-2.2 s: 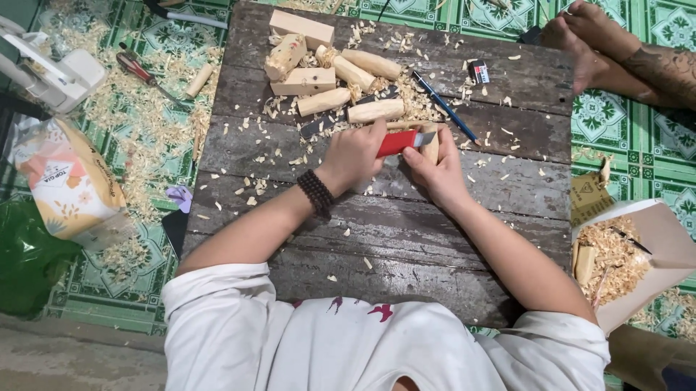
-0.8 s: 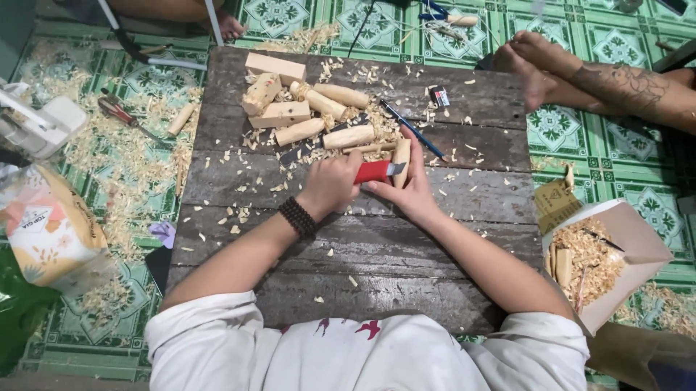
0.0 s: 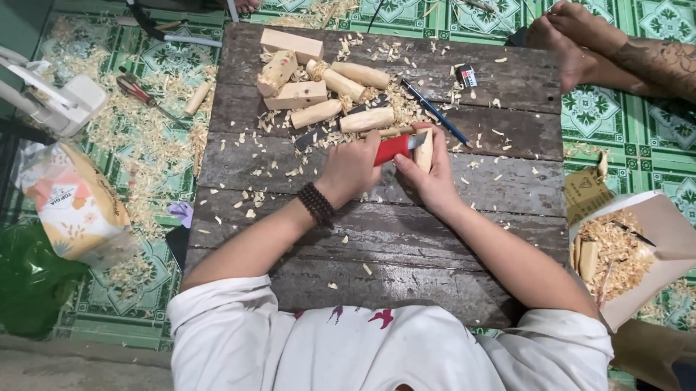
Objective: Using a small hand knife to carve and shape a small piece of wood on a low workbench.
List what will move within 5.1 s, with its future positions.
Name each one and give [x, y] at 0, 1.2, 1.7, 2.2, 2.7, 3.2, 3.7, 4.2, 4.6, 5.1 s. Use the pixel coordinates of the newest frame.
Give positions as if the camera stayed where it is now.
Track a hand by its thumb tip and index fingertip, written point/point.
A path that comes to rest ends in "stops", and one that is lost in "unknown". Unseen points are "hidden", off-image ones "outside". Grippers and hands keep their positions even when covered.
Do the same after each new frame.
red utility knife: [393, 148] [397, 163] [394, 163] [398, 157] [392, 160] [397, 153] [390, 152] [395, 154] [394, 146] [389, 141]
right hand: [392, 158]/[414, 125] [389, 172]/[417, 127] [385, 171]/[419, 112] [387, 166]/[415, 124] [385, 172]/[419, 123] [387, 163]/[417, 123] [384, 165]/[414, 124] [378, 164]/[406, 130] [382, 159]/[408, 127] [391, 152]/[403, 138]

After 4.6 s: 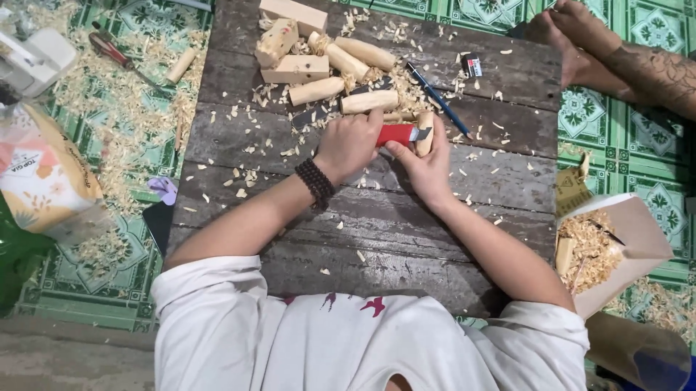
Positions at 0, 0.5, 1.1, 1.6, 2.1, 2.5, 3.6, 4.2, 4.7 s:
red utility knife: [395, 134] [391, 128] [391, 144] [400, 149] [399, 149] [397, 150] [388, 150] [393, 149] [396, 143]
small carved wood piece: [425, 134] [422, 139] [420, 144] [423, 148] [422, 149] [420, 151] [417, 150] [419, 144] [421, 143]
left hand: [371, 147]/[370, 126] [371, 141]/[368, 127] [369, 148]/[368, 134] stops
right hand: [385, 146]/[414, 115] [395, 140]/[408, 126] [393, 157]/[409, 122] [382, 163]/[406, 141] [378, 160]/[405, 143] [378, 158]/[407, 144] [379, 161]/[404, 129] [379, 152]/[405, 131] [384, 145]/[405, 137]

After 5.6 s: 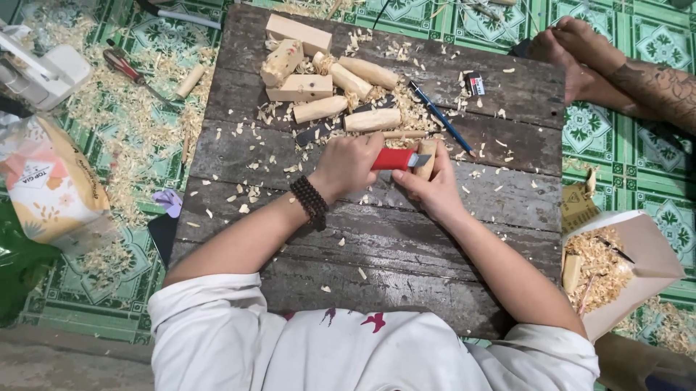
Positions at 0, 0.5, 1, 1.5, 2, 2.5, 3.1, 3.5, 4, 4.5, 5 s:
red utility knife: [393, 159] [393, 158] [399, 150] [393, 158] [396, 143] [393, 159] [390, 140] [393, 148] [395, 155] [392, 142] [394, 154]
left hand: [373, 162]/[372, 148] [373, 162]/[372, 146] [375, 159]/[374, 150] [372, 163]/[372, 149] [378, 153]/[375, 140] [371, 164]/[373, 149] [375, 151]/[371, 137] [375, 152]/[375, 133] [378, 158]/[374, 141] [378, 152]/[371, 140] [372, 157]/[368, 146]
right hand: [391, 169]/[414, 149] [386, 169]/[411, 143] [389, 163]/[407, 159] [388, 169]/[419, 143] [395, 156]/[409, 152] [388, 170]/[415, 140] [397, 154]/[409, 156] [401, 164]/[412, 138] [388, 166]/[407, 153] [395, 151]/[404, 148] [382, 160]/[412, 139]

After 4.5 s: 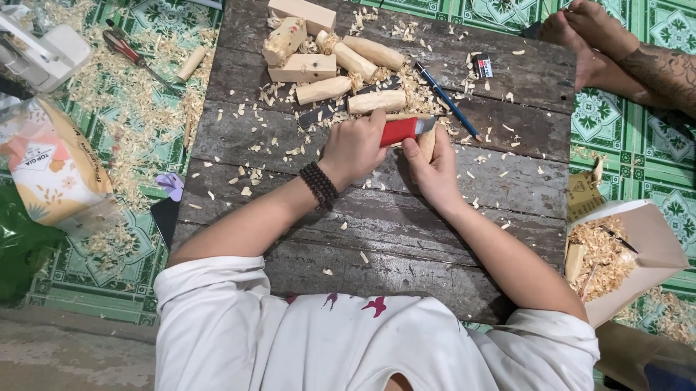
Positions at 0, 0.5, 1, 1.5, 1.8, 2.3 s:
red utility knife: [398, 130] [400, 143] [402, 129] [398, 139] [401, 143] [400, 145]
left hand: [383, 140]/[376, 127] [377, 145]/[373, 134] [384, 139]/[377, 128] [385, 140]/[383, 122] [381, 142]/[388, 117] [377, 154]/[376, 137]
right hand: [401, 138]/[411, 135] [388, 148]/[419, 126] [400, 141]/[417, 141] [408, 149]/[418, 135] [394, 162]/[417, 131] [384, 157]/[419, 146]

